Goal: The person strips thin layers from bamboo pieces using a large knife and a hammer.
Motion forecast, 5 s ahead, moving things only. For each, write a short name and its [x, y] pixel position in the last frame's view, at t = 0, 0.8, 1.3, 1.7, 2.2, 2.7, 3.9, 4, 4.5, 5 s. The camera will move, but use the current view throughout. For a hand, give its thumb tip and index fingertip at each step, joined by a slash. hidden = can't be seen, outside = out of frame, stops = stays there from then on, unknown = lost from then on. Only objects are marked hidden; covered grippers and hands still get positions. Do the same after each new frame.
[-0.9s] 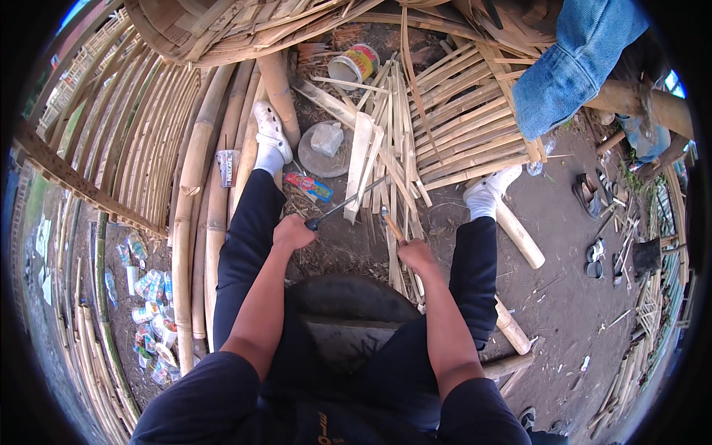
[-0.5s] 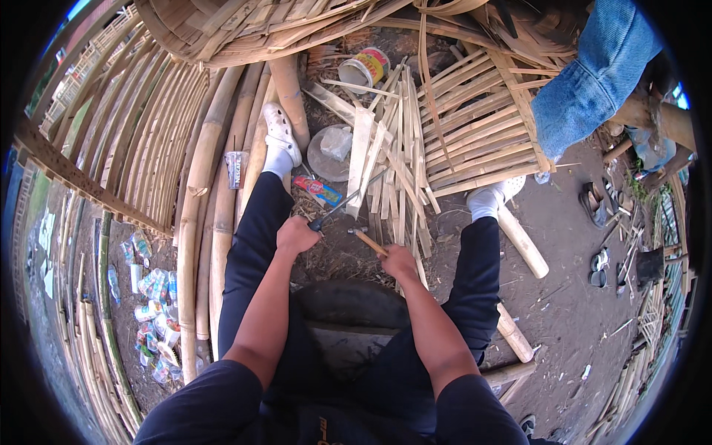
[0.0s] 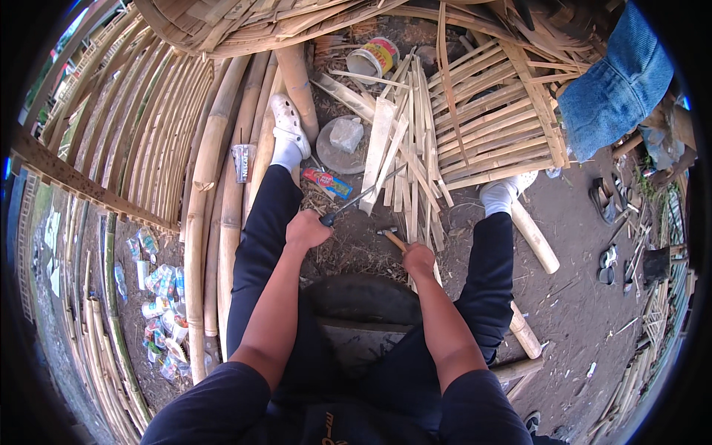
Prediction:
large knife with black handle: [358, 197] [367, 207] [365, 209] [366, 212] [368, 215] [363, 212] [335, 217] [338, 207] [323, 193] [329, 188]
hammer with wooden handle: [395, 239] [445, 222] [406, 206] [419, 200] [422, 202] [463, 168] [399, 249] [395, 250] [432, 206] [458, 130]
flat bamboo strip: [376, 155] [378, 171] [375, 171] [375, 172] [379, 174] [367, 172] [403, 295] [403, 295] [426, 262] hidden
left hand: [329, 230]/[317, 227] [333, 239]/[325, 233] [336, 242]/[326, 239] [336, 243]/[326, 240] [337, 249]/[328, 243] [333, 250]/[325, 245] [332, 247]/[324, 252] [332, 243]/[324, 247] [330, 246]/[324, 249] [338, 233]/[327, 239]
right hand: [404, 252]/[406, 249] [445, 240]/[445, 261] [411, 228]/[417, 243] [422, 228]/[426, 236] [422, 226]/[427, 242] [444, 199]/[440, 215] [389, 281]/[407, 282] [392, 286]/[405, 284] [417, 253]/[427, 246] [438, 149]/[450, 157]

